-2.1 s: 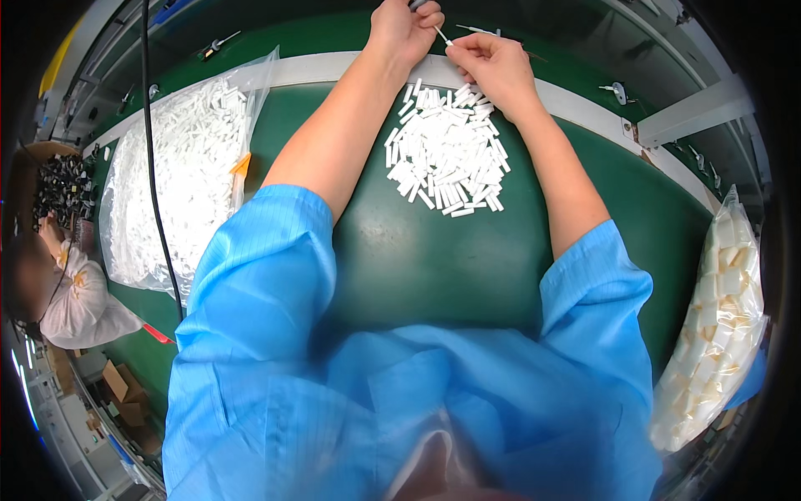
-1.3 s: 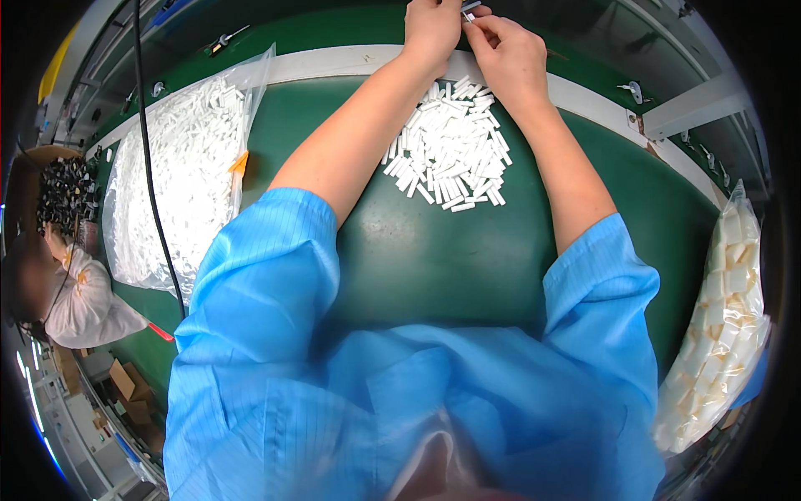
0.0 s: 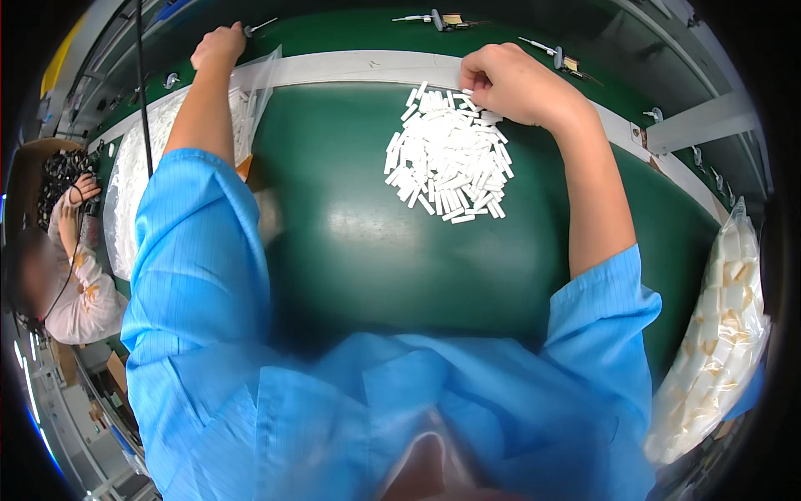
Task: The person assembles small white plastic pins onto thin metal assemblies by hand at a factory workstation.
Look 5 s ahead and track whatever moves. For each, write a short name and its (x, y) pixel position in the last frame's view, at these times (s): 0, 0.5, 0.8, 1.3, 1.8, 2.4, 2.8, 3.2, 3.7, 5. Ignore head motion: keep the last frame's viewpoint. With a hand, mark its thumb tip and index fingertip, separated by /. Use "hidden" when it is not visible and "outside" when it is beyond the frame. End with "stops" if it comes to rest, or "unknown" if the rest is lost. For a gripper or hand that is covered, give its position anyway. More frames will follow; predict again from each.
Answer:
thin metal assembly with gray collar: (248, 31) (333, 6) (410, 5) (412, 4) (468, 9) (472, 12) (423, 8) (450, 21) (548, 50) (548, 50)
thin metal assembly with gray collar: (171, 80) (171, 80) (171, 80) (171, 80) (171, 80) (171, 80) (171, 80) (171, 80) (226, 33) (400, 7)
small white plastic pin: (467, 91) (445, 41) (447, 35) (445, 43) (476, 19) (477, 19) (465, 19) (452, 20) (434, 22) hidden
small white plastic pin: hidden hidden hidden hidden hidden hidden hidden hidden (454, 51) (441, 39)
left hand: (240, 22)/(226, 35) outside outside outside outside/(466, 4) outside/(470, 1) outside (452, 16)/(450, 8) (231, 25)/(209, 33) outside
right hand: (483, 89)/(480, 84) (444, 50)/(444, 39) (447, 44)/(447, 40) (447, 51)/(448, 54) (478, 27)/(478, 29) (472, 30)/(479, 24) (465, 82)/(461, 67) (469, 87)/(469, 81) (457, 54)/(456, 44) (443, 47)/(447, 44)

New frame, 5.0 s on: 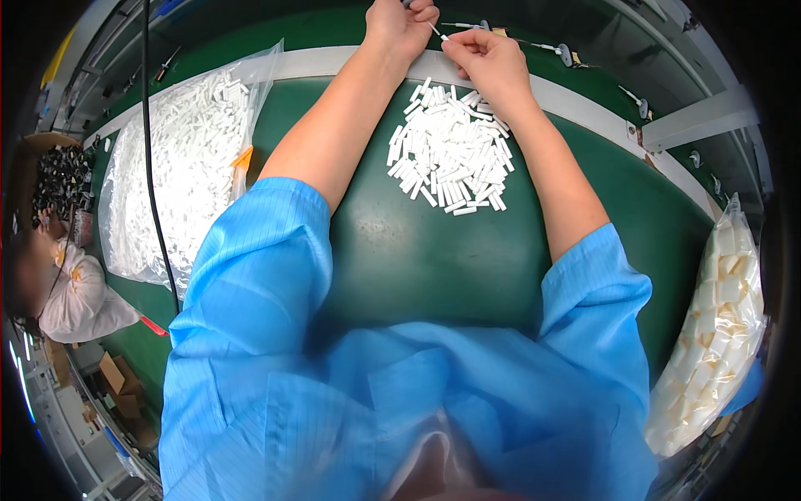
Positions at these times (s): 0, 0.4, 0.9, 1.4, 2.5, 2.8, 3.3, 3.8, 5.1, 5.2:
thin metal assembly with gray collar: (409, 4) (472, 14) (473, 19) (470, 15) (447, 20) (449, 17) (552, 48) stops
thin metal assembly with gray collar: (164, 68) (164, 68) (164, 68) (164, 68) (164, 68) (164, 68) (164, 68) (202, 45) (464, 1) (444, 1)
small white plastic pin: (444, 38) (473, 18) (471, 22) (470, 17) hidden hidden (464, 18) stops
small white plastic pin: hidden hidden hidden hidden (472, 81) (447, 32) (453, 44) (435, 43) (452, 33) (458, 35)
left hand: outside outside/(468, 0) outside/(474, 4) outside/(469, 3) (449, 14)/(441, 14) (451, 10)/(447, 2) outside (209, 40)/(188, 49) outside outside
right hand: (446, 46)/(449, 43) (469, 29)/(467, 28) (467, 33)/(474, 28) (472, 28)/(478, 26) (485, 83)/(492, 79) (448, 45)/(449, 43) (450, 54)/(454, 49) (434, 56)/(440, 52) (446, 43)/(449, 42) (452, 42)/(454, 42)

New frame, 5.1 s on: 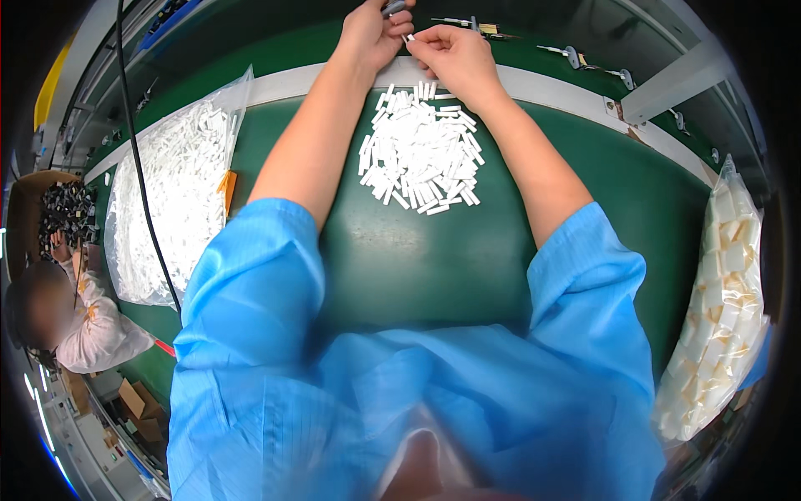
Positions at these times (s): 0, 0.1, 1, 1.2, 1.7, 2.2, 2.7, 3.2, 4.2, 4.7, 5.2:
thin metal assembly with gray collar: (394, 8) (381, 11) (396, 21) (417, 17) (425, 21) (405, 16) (408, 33) stops
small white plastic pin: (411, 38) (416, 38) (419, 32) (430, 19) (430, 23) (414, 26) (397, 30) (397, 30) hidden hidden hidden
small white plastic pin: hidden hidden hidden hidden hidden hidden (444, 98) (433, 32) (424, 41) (413, 60) hidden
left hand: outside outside outside outside (418, 3)/(431, 3) outside outside outside outside outside (422, 51)/(437, 52)
right hand: (412, 47)/(416, 45) (418, 45)/(420, 45) (425, 39)/(425, 39) (436, 27)/(436, 27) (443, 30)/(443, 28) (438, 68)/(454, 67) (465, 100)/(465, 90) (430, 44)/(430, 36) (424, 50)/(428, 44) (415, 68)/(417, 61) (425, 138)/(425, 68)

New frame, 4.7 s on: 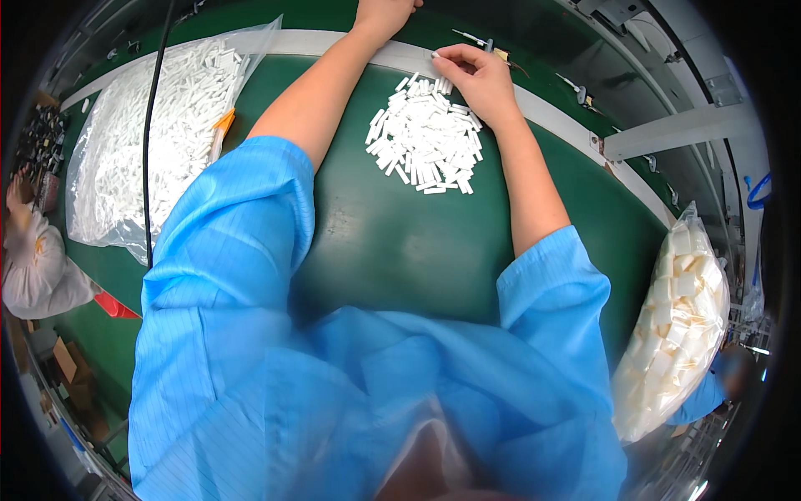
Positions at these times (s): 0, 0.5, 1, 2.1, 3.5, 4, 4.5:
thin metal assembly with gray collar: (199, 1) (199, 1) (199, 1) (199, 1) (199, 1) outside (260, 7)
small white plastic pin: hidden hidden hidden hidden (454, 45) (414, 36) (422, 54)
pile of white plastic pins: (425, 134) (423, 135) (408, 115) (447, 111) (424, 120) stops
left hand: outside (453, 49)/(460, 54) (436, 29)/(448, 61) (439, 24)/(450, 51) outside outside outside
right hand: (434, 63)/(437, 57) (432, 125)/(452, 64) (369, 156)/(419, 70) (366, 124)/(368, 112) (453, 53)/(452, 46) (419, 41)/(419, 34) (424, 58)/(424, 58)

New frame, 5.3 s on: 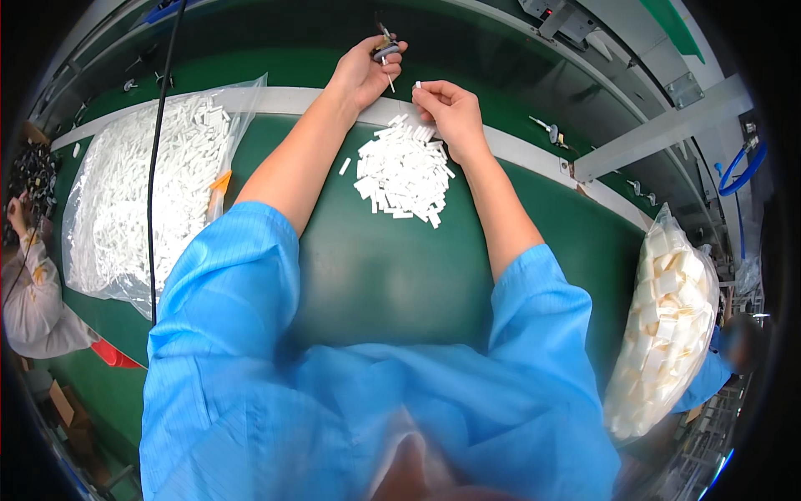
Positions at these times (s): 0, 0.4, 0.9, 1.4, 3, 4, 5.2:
thin metal assembly with gray collar: (386, 50) (387, 44) (426, 58) (426, 61) (505, 122) stops
thin metal assembly with gray collar: (163, 79) (163, 79) (163, 79) (163, 79) (190, 73) (412, 40) (432, 53)
small white plastic pin: (418, 85) (402, 88) (429, 64) (427, 67) (389, 78) hidden hidden
small white plastic pin: hidden hidden hidden hidden (408, 84) (421, 81) (437, 64)
left hand: (380, 39)/(394, 40) (382, 32)/(392, 33) (417, 43)/(427, 47) (418, 49)/(429, 50) (173, 75)/(186, 52) (405, 24)/(411, 29) (424, 40)/(434, 46)
right hand: (414, 90)/(413, 90) (402, 97)/(403, 95) (428, 75)/(428, 75) (428, 79)/(431, 74) (398, 91)/(395, 80) (418, 89)/(417, 84) (438, 73)/(436, 76)

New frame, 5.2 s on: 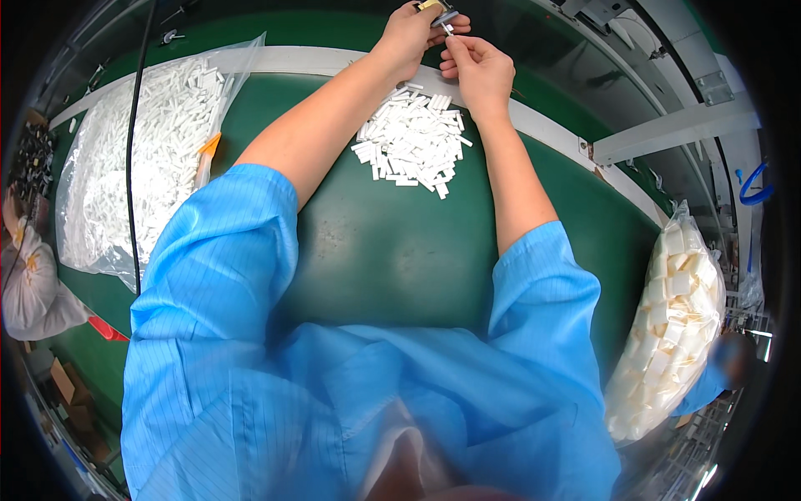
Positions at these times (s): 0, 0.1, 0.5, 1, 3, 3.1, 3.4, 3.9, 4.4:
thin metal assembly with gray collar: (444, 16) (443, 15) (447, 18) (445, 15) (441, 44) (441, 44) (441, 44) hidden hidden
thin metal assembly with gray collar: (170, 36) (170, 36) (170, 36) (170, 36) (216, 6) (214, 6) outside (422, 12) (405, 8)
small white plastic pin: (449, 29) (449, 29) (453, 31) (452, 29) (430, 44) (430, 44) hidden hidden hidden
small white plastic pin: hidden hidden hidden hidden (416, 82) (414, 81) (422, 66) (429, 46) (421, 49)
left hand: (436, 4)/(447, 11) (437, 4)/(447, 11) (442, 4)/(453, 13) (436, 2)/(452, 8) (216, 14)/(197, 23) (218, 14)/(199, 22) outside outside/(426, 5) outside
right hand: (450, 39)/(448, 42) (450, 38)/(446, 41) (448, 39)/(453, 39) (447, 37)/(457, 33) (431, 85)/(430, 77) (429, 85)/(430, 75) (434, 70)/(429, 60) (427, 54)/(429, 51) (420, 57)/(421, 56)

